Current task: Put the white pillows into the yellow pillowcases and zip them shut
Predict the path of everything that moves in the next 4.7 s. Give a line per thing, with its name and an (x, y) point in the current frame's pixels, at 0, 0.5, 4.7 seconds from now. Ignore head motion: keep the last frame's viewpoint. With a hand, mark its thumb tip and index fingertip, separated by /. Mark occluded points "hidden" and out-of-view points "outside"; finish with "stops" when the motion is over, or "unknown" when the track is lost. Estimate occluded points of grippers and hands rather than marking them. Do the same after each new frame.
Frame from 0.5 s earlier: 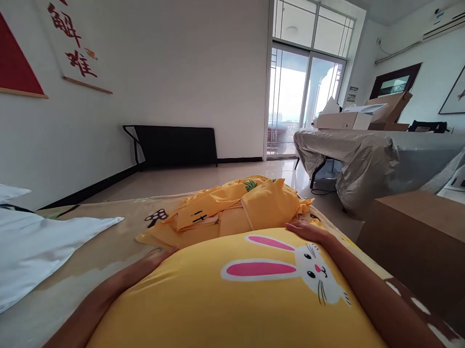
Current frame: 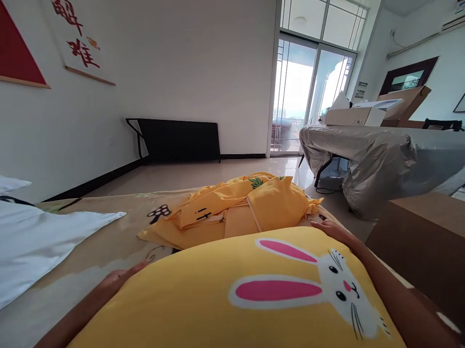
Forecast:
pillow in yellow rabbit pillowcase: (247, 295) outside outside
yellow zippered pillowcase with carrot print: (243, 196) (243, 196) (246, 206)
right hand: (309, 223)/(319, 237) (288, 254)/(281, 240) (256, 247)/(252, 230)

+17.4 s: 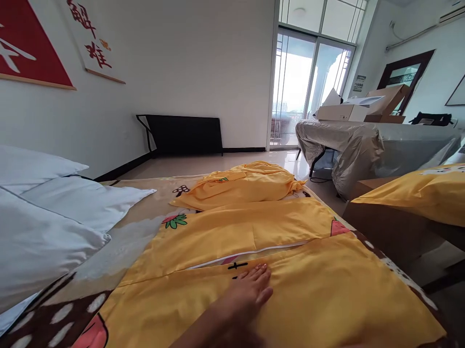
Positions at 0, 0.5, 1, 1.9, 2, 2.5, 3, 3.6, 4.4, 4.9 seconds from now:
yellow zippered pillowcase with carrot print: (251, 266) (249, 266) (250, 265) (243, 251) (244, 253) (242, 247) (249, 250) (247, 253) (249, 258) (249, 261)
left hand: (273, 289)/(273, 271) (185, 323)/(192, 290) (203, 276)/(214, 253) (170, 223)/(171, 217) (216, 211)/(220, 208) (234, 195)/(235, 201) unknown
right hand: (221, 347)/(198, 341) (306, 283)/(300, 259) (305, 250)/(302, 232) (294, 202)/(292, 200) (264, 203)/(262, 204) (249, 195)/(250, 198) (262, 204)/(259, 203) (295, 209)/(296, 203) (303, 225)/(302, 216) (301, 248)/(296, 235)

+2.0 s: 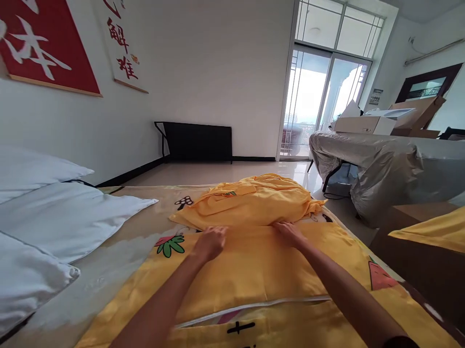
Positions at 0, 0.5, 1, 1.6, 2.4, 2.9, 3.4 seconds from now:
yellow zippered pillowcase with carrot print: (251, 298) (247, 288) (257, 294) (254, 298) (258, 312) stops
left hand: (219, 236)/(224, 232) (242, 216)/(242, 221) unknown
right hand: (277, 228)/(275, 229) (259, 216)/(260, 219) (275, 230)/(271, 228) (317, 240)/(316, 230) (333, 269)/(329, 254) (334, 310)/(322, 282) (381, 315)/(369, 292)

